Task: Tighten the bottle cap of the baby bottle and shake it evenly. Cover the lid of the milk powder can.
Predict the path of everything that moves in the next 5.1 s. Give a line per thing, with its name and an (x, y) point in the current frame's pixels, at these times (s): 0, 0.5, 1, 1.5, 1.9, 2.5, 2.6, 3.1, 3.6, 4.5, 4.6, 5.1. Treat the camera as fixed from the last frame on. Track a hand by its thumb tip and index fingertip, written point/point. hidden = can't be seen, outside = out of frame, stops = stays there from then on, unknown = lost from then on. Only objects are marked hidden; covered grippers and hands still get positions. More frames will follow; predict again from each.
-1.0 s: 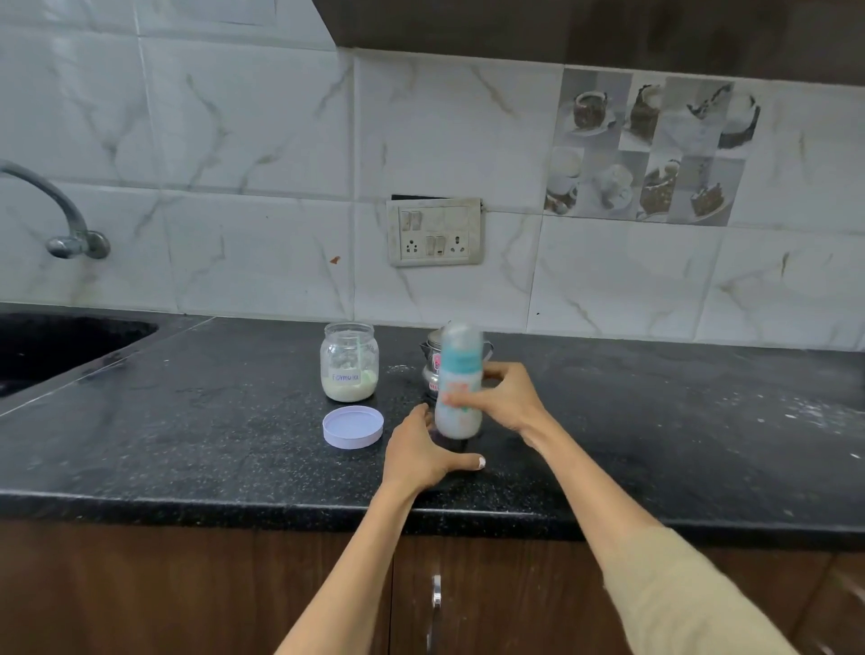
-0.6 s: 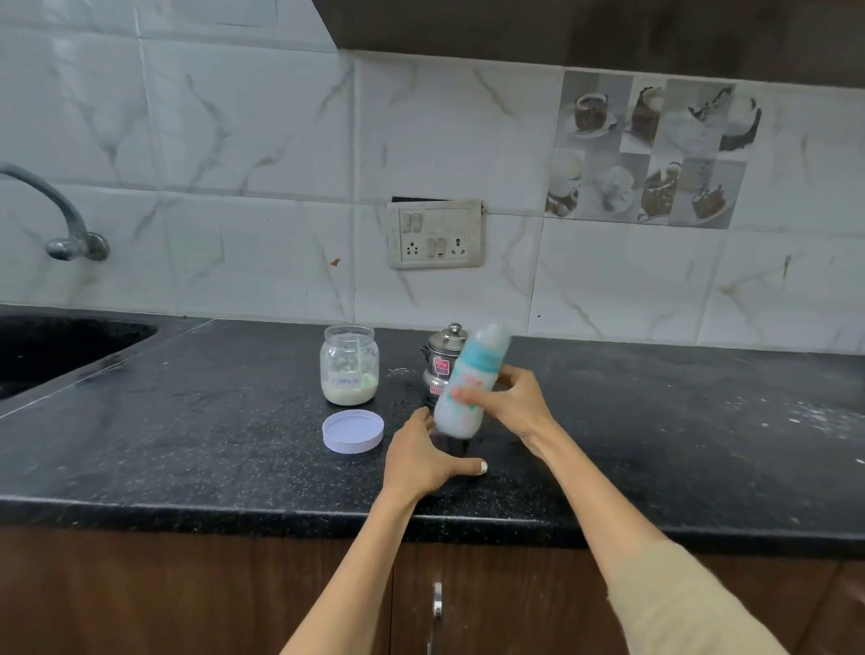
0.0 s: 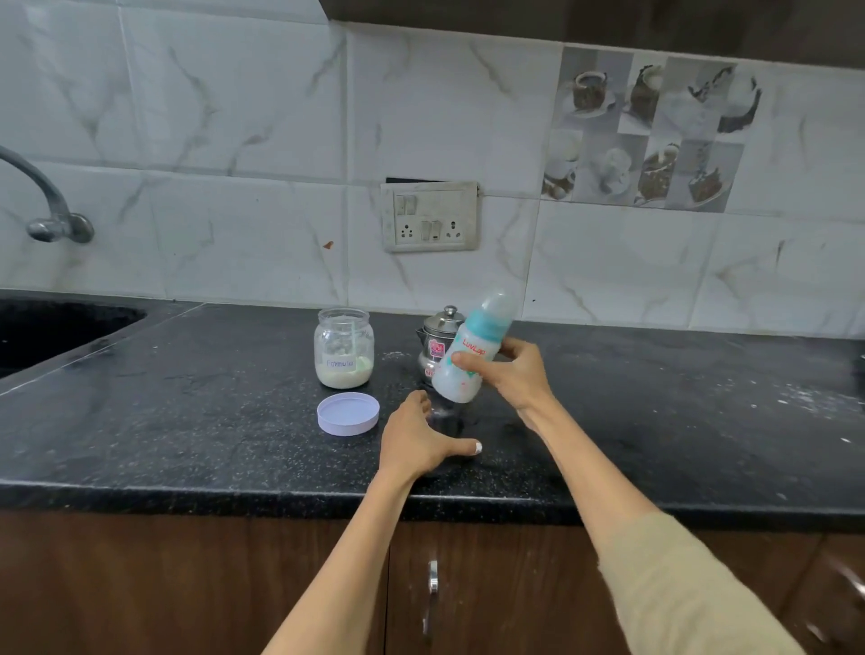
baby bottle with teal collar: (473, 348) (464, 360) (459, 382) (458, 384) (510, 373) (539, 351) stops
lavender plastic jar lid: (347, 413) (347, 413) (347, 413) (347, 413) (347, 413) (347, 413) (347, 413) (353, 410) (372, 387) (338, 310) (337, 310) (343, 317)
left hand: (482, 448)/(426, 392) (481, 447)/(434, 395) (469, 439)/(444, 396) (466, 444)/(446, 399) (467, 446)/(430, 394) (469, 451)/(435, 400) (470, 451)/(434, 399) (368, 412)/(339, 390) (362, 379)/(368, 391) (364, 363)/(329, 337) (362, 362)/(331, 337) (361, 367)/(336, 339)
right hand: (448, 370)/(459, 351) (441, 376)/(453, 355) (448, 405)/(457, 373) (448, 428)/(456, 389) (503, 408)/(505, 379) (533, 386)/(536, 361) (536, 386)/(544, 359) (433, 426)/(472, 380) (335, 436)/(380, 356) (349, 338)/(312, 302) (349, 337)/(309, 305) (362, 336)/(314, 313)

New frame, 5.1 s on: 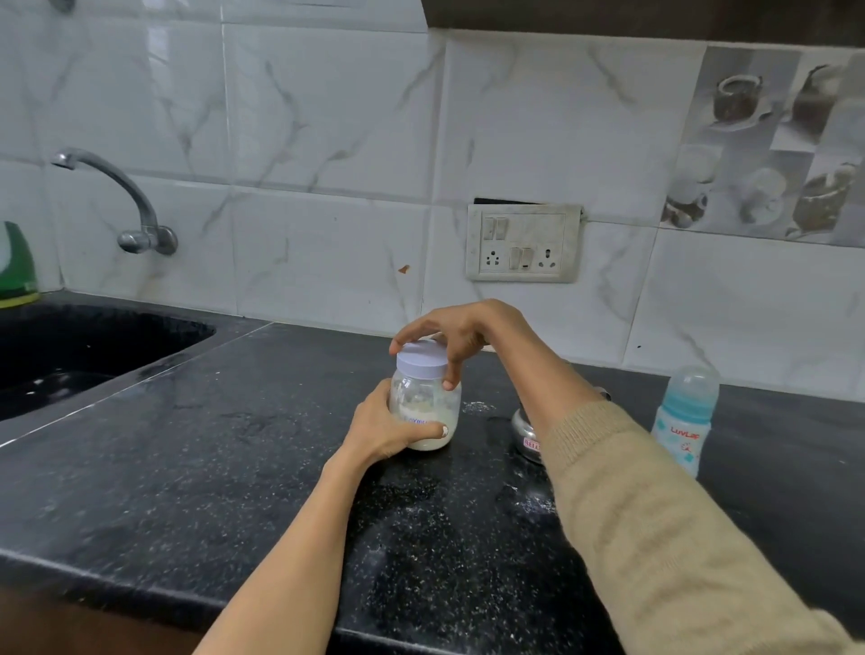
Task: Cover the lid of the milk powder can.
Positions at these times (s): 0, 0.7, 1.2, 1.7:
right hand: (449, 389)/(392, 354) (398, 321)/(458, 364) (376, 344)/(443, 349) (383, 371)/(432, 348)

